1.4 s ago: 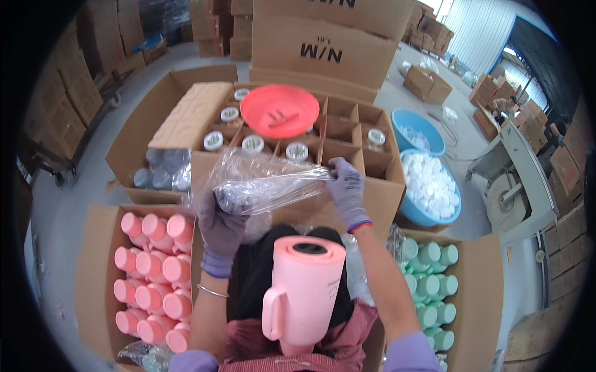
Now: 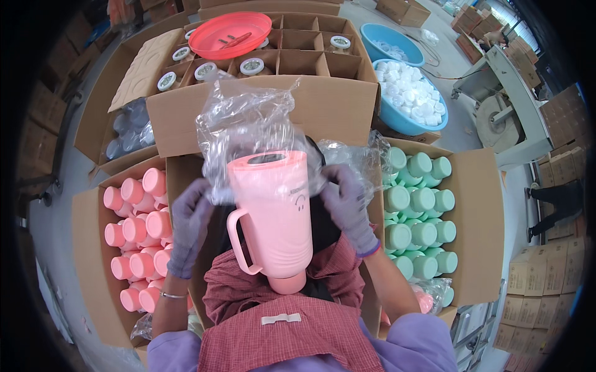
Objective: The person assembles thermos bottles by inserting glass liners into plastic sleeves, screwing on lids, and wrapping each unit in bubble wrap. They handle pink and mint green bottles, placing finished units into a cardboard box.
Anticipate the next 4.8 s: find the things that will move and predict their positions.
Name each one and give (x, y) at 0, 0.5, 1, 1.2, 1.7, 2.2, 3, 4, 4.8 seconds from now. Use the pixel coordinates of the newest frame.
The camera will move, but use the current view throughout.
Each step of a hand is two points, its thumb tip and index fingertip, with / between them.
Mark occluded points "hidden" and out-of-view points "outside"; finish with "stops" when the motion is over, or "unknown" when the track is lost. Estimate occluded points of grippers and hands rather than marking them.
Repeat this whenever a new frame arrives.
pink thermos with handle: (275, 219) (251, 155) (275, 211) (279, 226) (279, 226) (257, 229) (233, 175) (332, 170) (443, 295)
clear plastic bag: (253, 139) (239, 67) (268, 115) (272, 99) (285, 138) (269, 239) (251, 204) (349, 200) (448, 291)
mint green thermos body: hidden hidden hidden hidden hidden (439, 286) (439, 286) (429, 282) (509, 288)
mint green cup cap: hidden hidden hidden hidden hidden (449, 293) (449, 293) (443, 283) (494, 358)
left hand: (213, 194)/(220, 185) (176, 142)/(195, 110) (208, 174)/(219, 161) (198, 130)/(209, 125) (219, 237)/(230, 233) (184, 226)/(191, 221) (177, 162)/(197, 158) (266, 184)/(286, 181) (436, 264)/(438, 245)
right hand: (321, 181)/(324, 174) (344, 119)/(329, 97) (326, 199)/(323, 190) (326, 138)/(331, 132) (319, 231)/(319, 227) (337, 320)/(336, 308) (388, 306)/(397, 300) (457, 283)/(449, 279) outside/(510, 336)

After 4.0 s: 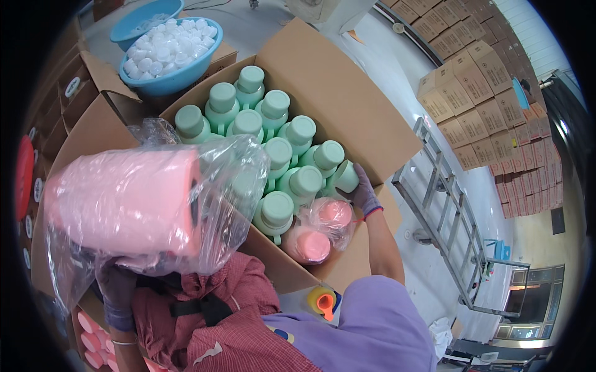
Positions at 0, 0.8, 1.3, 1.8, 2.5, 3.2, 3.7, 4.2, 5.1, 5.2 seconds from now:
pink thermos with handle: (126, 203) (355, 187) (355, 187) hidden hidden hidden hidden hidden hidden hidden
clear plastic bag: (158, 209) (357, 181) (357, 181) hidden hidden hidden hidden hidden hidden hidden
mint green thermos body: (332, 184) (414, 141) (73, 268) (117, 290) (122, 292) (121, 285) (113, 286) (116, 302) (114, 289) (114, 289)
mint green cup cap: (346, 177) (465, 241) (155, 364) hidden hidden hidden hidden hidden hidden hidden
mint green screw base with black center: hidden hidden hidden (97, 255) (106, 252) (99, 253) (83, 248) (76, 263) (66, 125) (66, 125)
left hand: (105, 264)/(112, 246) (302, 178)/(295, 155) (38, 262)/(40, 248) (94, 288)/(85, 278) (75, 317)/(72, 282) (69, 297)/(62, 265) (79, 293)/(66, 254) (68, 287)/(58, 263) (33, 189)/(31, 189) (36, 167)/(35, 166)
right hand: (363, 164)/(353, 165) (478, 252)/(468, 197) (196, 360)/(108, 320) unknown

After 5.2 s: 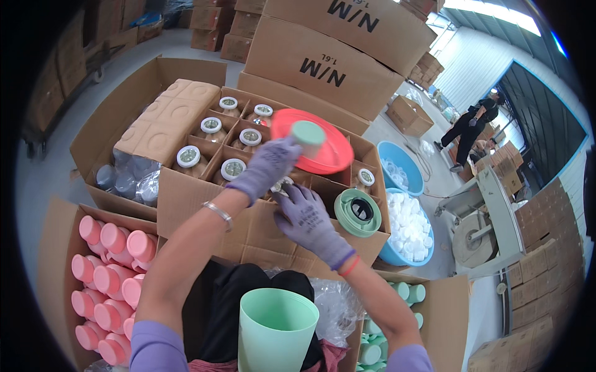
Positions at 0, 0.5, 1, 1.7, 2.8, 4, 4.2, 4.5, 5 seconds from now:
mint green thermos body: (277, 335) (277, 335) (277, 335) (277, 335) (277, 335) (279, 360) (285, 361) (321, 371) (312, 360)
mint green cup cap: (306, 138) (356, 166) stops
mint green screw base with black center: (358, 212) (358, 212) (358, 212) (365, 218) (300, 255) (286, 320) (298, 321) (372, 356) (371, 360)
red plastic dish: (312, 141) (353, 164) stops
silver glass liner: (280, 188) (279, 187) (312, 231) (277, 275) (289, 329) hidden hidden hidden hidden
left hand: (290, 159)/(290, 156) (276, 150)/(285, 145) (253, 176)/(299, 185) (249, 237)/(261, 213) (298, 292)/(302, 247) (276, 341)/(286, 311) (279, 336)/(288, 303) (287, 356)/(276, 338) (294, 371)/(301, 355)
right hand: (279, 214)/(281, 195) (277, 190)/(279, 164) (293, 289)/(320, 235) (362, 245)/(361, 232) (317, 256)/(299, 250) (281, 305)/(273, 288) (303, 324)/(288, 295) (367, 357)/(361, 343) (365, 327)/(342, 326)

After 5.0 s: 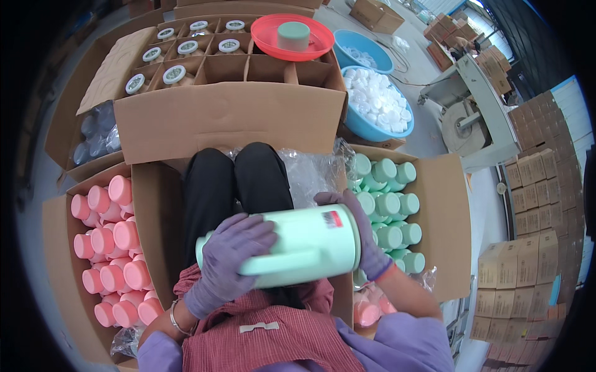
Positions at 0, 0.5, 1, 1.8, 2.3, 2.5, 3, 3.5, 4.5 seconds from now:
mint green thermos body: (289, 246) (293, 244) (301, 238) (266, 255) (213, 228) (183, 185) (207, 159) (194, 150) (170, 168)
mint green cup cap: (293, 36) (293, 36) (293, 36) (293, 36) (293, 36) (293, 36) (293, 36) (293, 36) (261, 102)
mint green screw base with black center: (354, 237) (351, 234) (352, 213) (292, 243) (197, 187) hidden hidden hidden (122, 226)
left hand: (260, 255)/(265, 235) (259, 226)/(268, 217) (250, 226)/(255, 221) (256, 225)/(265, 216) (175, 254)/(184, 250) (158, 221)/(156, 228) (180, 215)/(181, 222) (183, 207)/(189, 212) (169, 202)/(171, 184)
right hand: (339, 197)/(315, 201) (356, 194)/(331, 191) (343, 211)/(325, 177) (297, 248)/(288, 231) (321, 138)/(322, 125) (384, 119)/(400, 111) (273, 172)/(296, 126) (261, 127)/(260, 111) (258, 84)/(235, 97)

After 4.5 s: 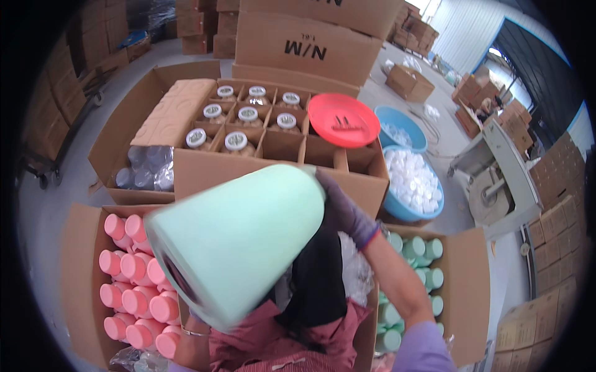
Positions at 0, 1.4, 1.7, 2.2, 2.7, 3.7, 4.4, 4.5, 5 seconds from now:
mint green thermos body: (240, 242) (297, 316) (295, 313) (288, 317) (284, 314) stops
mint green cup cap: (317, 189) (292, 262) (290, 258) (284, 257) stops
clear plastic bag: hidden hidden (377, 246) (331, 215) (242, 135) (279, 198) (229, 100) (223, 90) (284, 188)
bunch of clear plastic bags: (356, 270) (356, 270) (349, 267) (372, 265) (348, 206) (350, 247) (361, 260) (348, 262) (361, 261)
left hand: (223, 263)/(227, 247) (254, 307)/(256, 290) (256, 231)/(264, 215) (298, 174)/(308, 171) (166, 80)/(184, 73) (292, 227)/(298, 207) (222, 131)/(220, 121) (232, 125)/(230, 113) (237, 222)/(238, 205)
right hand: (317, 174)/(294, 180) (340, 237)/(341, 221) (400, 224)/(393, 225) (298, 262)/(305, 235) (360, 211)/(363, 203) (348, 201)/(354, 198) (384, 248)/(393, 247) (348, 253)/(362, 234) (325, 211)/(334, 197)

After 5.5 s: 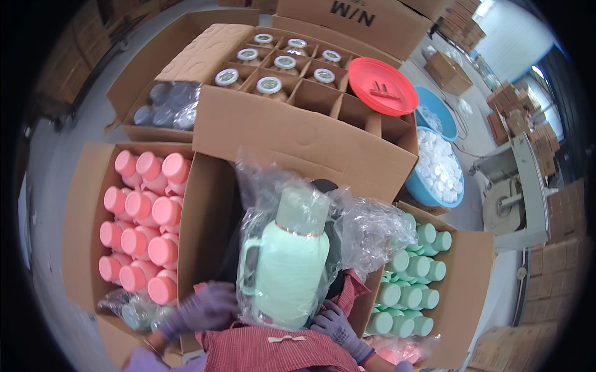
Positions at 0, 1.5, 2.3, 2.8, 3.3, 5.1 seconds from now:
mint green thermos body: (289, 272) (112, 304) stops
mint green cup cap: (303, 210) (109, 307) stops
clear plastic bag: (287, 246) (107, 303) stops
pink thermos with handle: (115, 267) (113, 274) (103, 268) (249, 158) (297, 249) (303, 252)
pink cup cap: (109, 269) (103, 276) (88, 266) (188, 237) (295, 108) (392, 118)
left hand: (229, 318)/(236, 312) (120, 282)/(118, 278) (105, 273)/(80, 258) (170, 241)/(195, 212) (295, 121)/(282, 81) (231, 202)/(255, 187)
right hand: (316, 330)/(313, 328) (236, 223)/(216, 206) (336, 98)/(345, 69) (338, 126)/(331, 128) (316, 245)/(326, 226) (343, 231)/(343, 204)

